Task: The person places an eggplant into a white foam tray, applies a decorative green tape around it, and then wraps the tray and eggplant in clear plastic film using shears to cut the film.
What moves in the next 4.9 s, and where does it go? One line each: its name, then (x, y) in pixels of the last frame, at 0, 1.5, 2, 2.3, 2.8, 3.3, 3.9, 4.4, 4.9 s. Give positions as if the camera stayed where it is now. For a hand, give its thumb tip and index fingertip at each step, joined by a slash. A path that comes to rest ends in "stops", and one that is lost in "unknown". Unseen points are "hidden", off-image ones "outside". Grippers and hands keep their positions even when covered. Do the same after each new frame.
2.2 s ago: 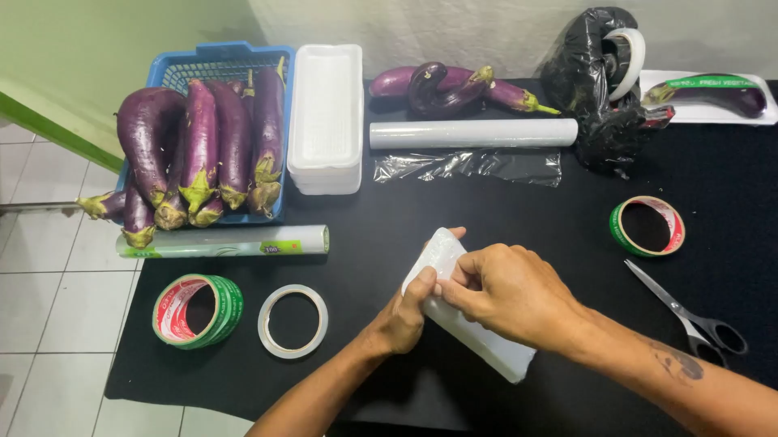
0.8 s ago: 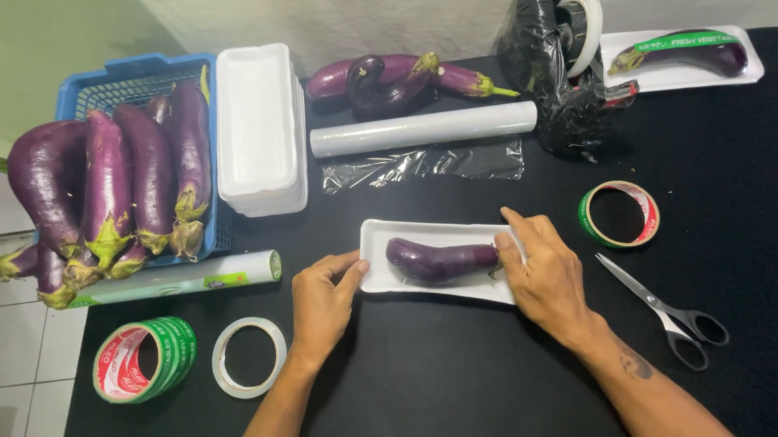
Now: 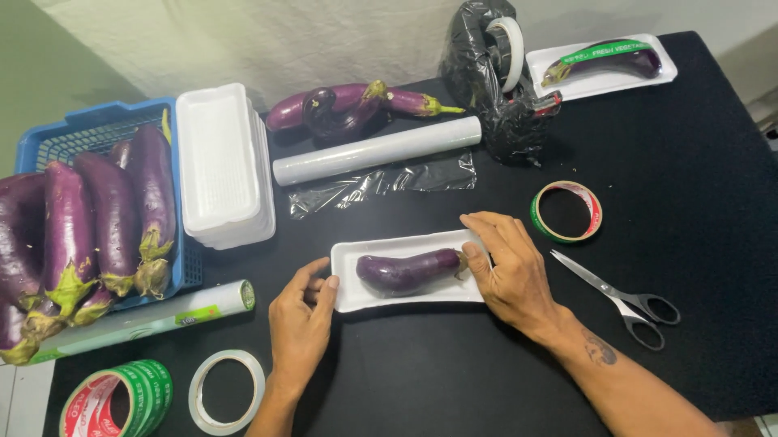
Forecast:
film-wrapped white foam tray with eggplant: (411, 271) (357, 269) stops
green printed tape roll: (566, 211) (381, 266) (375, 258) (371, 260) (391, 292) (374, 291) (378, 274) (371, 269) (397, 254)
left hand: (332, 280)/(328, 262) (398, 293)/(348, 234) (370, 314)/(332, 222) (370, 301)/(334, 231) (342, 307)/(388, 247) (309, 286)/(381, 235) (354, 289)/(362, 227) (308, 247)/(354, 239) (342, 286)/(369, 280)
right hand: (467, 246)/(465, 218) (399, 295)/(391, 300) (390, 304)/(377, 293) (388, 306)/(372, 298) (414, 309)/(391, 275) (402, 308)/(380, 288) (389, 319)/(372, 286) (402, 293)/(378, 269) (413, 242)/(393, 220)

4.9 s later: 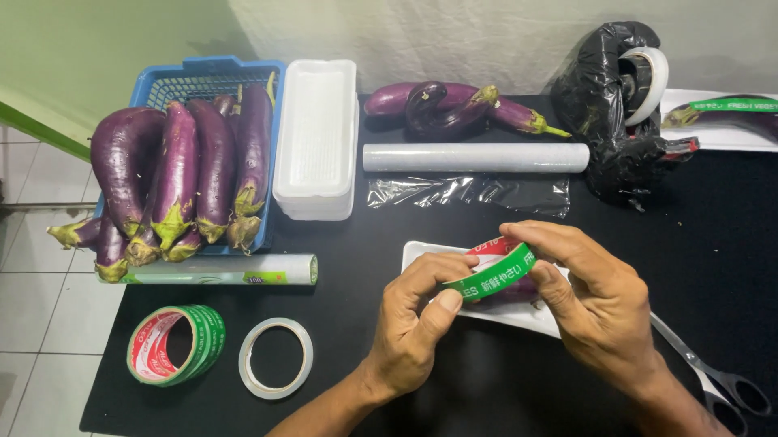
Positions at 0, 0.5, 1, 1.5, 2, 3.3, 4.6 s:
green printed tape roll: (489, 269) (484, 280) (497, 284) (455, 274) (465, 285) (456, 276) (455, 274)
left hand: (453, 292)/(472, 292) (468, 309)/(480, 329) (474, 314)/(499, 334) (487, 326)/(440, 214) (485, 322)/(453, 235) (478, 303)/(448, 225) (477, 301)/(447, 223)
right hand: (534, 266)/(511, 237) (524, 294)/(507, 261) (531, 282)/(510, 249) (484, 329)/(479, 316) (487, 328)/(502, 295) (483, 312)/(493, 278) (484, 307)/(489, 280)

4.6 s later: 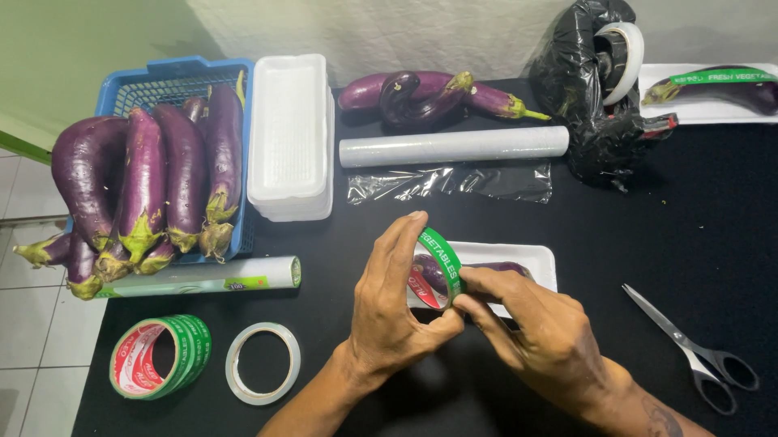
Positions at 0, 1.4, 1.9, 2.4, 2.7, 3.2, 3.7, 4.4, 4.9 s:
green printed tape roll: (432, 271) (467, 296) (467, 305) (473, 313) (478, 315) (477, 316) (475, 310) (476, 319) (477, 322)
left hand: (456, 296)/(420, 219) (490, 340)/(470, 250) (496, 351)/(466, 253) (498, 358)/(479, 259) (507, 362)/(481, 263) (507, 360)/(480, 264) (509, 355)/(475, 260) (508, 372)/(478, 265) (508, 374)/(481, 269)
right hand: (462, 302)/(465, 275) (504, 296)/(503, 299) (521, 274)/(510, 292) (548, 265)/(577, 253) (534, 295)/(502, 274) (517, 299)/(522, 300) (512, 309)/(509, 290) (525, 302)/(535, 318) (539, 288)/(526, 311)

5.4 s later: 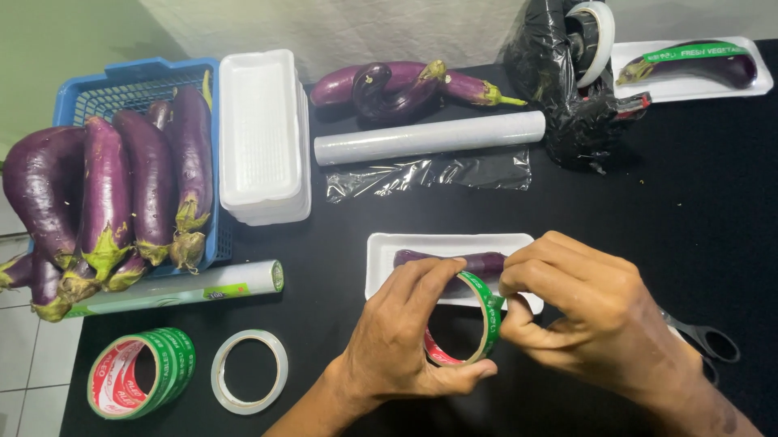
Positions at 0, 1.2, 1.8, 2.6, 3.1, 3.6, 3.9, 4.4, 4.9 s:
green printed tape roll: (461, 318) (462, 321) (477, 332) (507, 368) (511, 370) (528, 380) (525, 384) (531, 402) (520, 399)
left hand: (497, 366)/(460, 262) (496, 368)/(460, 265) (503, 385)/(478, 283) (527, 433)/(529, 316) (533, 429)/(529, 314) (550, 435)/(531, 325) (548, 435)/(521, 331) outside/(554, 347) (507, 430)/(565, 358)
right hand: (523, 286)/(512, 292) (492, 296)/(499, 302) (538, 308)/(535, 307) (584, 279)/(583, 290) (620, 279)/(613, 280) (667, 335)/(668, 316) (646, 325)/(650, 310) (634, 326)/(628, 307) (541, 295)/(546, 307)

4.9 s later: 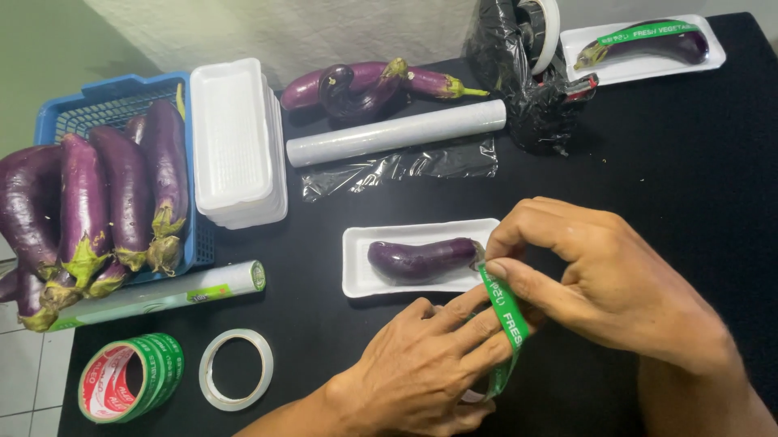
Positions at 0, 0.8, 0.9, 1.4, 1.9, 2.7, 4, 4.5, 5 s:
green printed tape roll: (484, 368) (453, 346) (449, 347) (465, 350) (461, 354) (465, 370) (433, 381) (438, 375) (442, 374)
black-handled scissors: (635, 293) (635, 293) (635, 293) (635, 293) (635, 293) (641, 294) (547, 367) (539, 363) (540, 362)
left hand: (480, 401)/(527, 326) (488, 366)/(446, 236) (483, 372)/(449, 239) (485, 386)/(472, 244) (485, 388)/(472, 254) (480, 407)/(487, 262) (455, 414)/(484, 264) (459, 411)/(486, 266) (461, 410)/(490, 268)
right hand: (494, 266)/(501, 277) (462, 382)/(443, 358) (469, 388)/(445, 370) (469, 395)/(453, 397) (463, 397)/(452, 405) (658, 329)/(682, 292) (592, 412)/(549, 373) (585, 406)/(550, 377) (586, 403)/(552, 377)

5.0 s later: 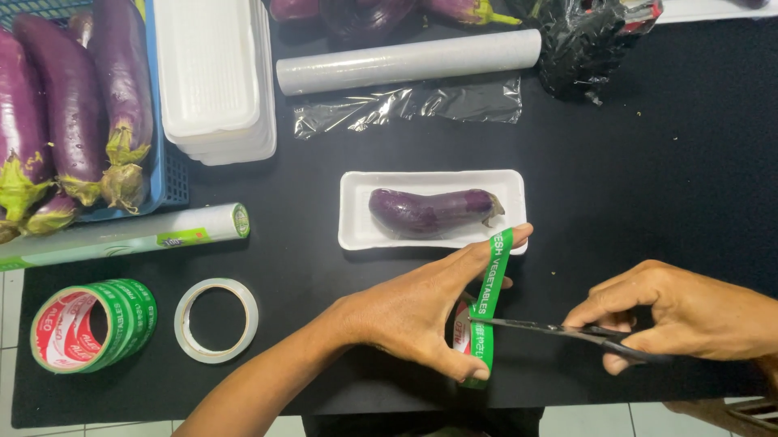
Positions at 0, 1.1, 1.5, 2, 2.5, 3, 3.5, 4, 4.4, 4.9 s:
green printed tape roll: (472, 345) (494, 335) (646, 196) (639, 188) stops
black-handled scissors: (565, 331) (624, 271) stops
strip of green printed tape: hidden (462, 240) (450, 235) (441, 233) (490, 246) (506, 278) (500, 283) (456, 222) (441, 210) (440, 209)
left hand: (481, 379)/(522, 227) (495, 360)/(476, 200) (479, 336)/(450, 187) (400, 308)/(453, 187) (513, 329)/(504, 237) (453, 245)/(518, 249) (453, 247)/(457, 235) (383, 213)/(379, 202) (380, 212)/(381, 197) (380, 214)/(386, 203)
right hand: (597, 371)/(560, 343) (500, 409)/(498, 341) (628, 243)/(628, 233) (458, 265)/(449, 233) (526, 238)/(538, 274) (541, 285)/(568, 338) (532, 289)/(557, 337) (513, 222)/(544, 246) (485, 202)/(512, 222) (482, 203)/(510, 219)

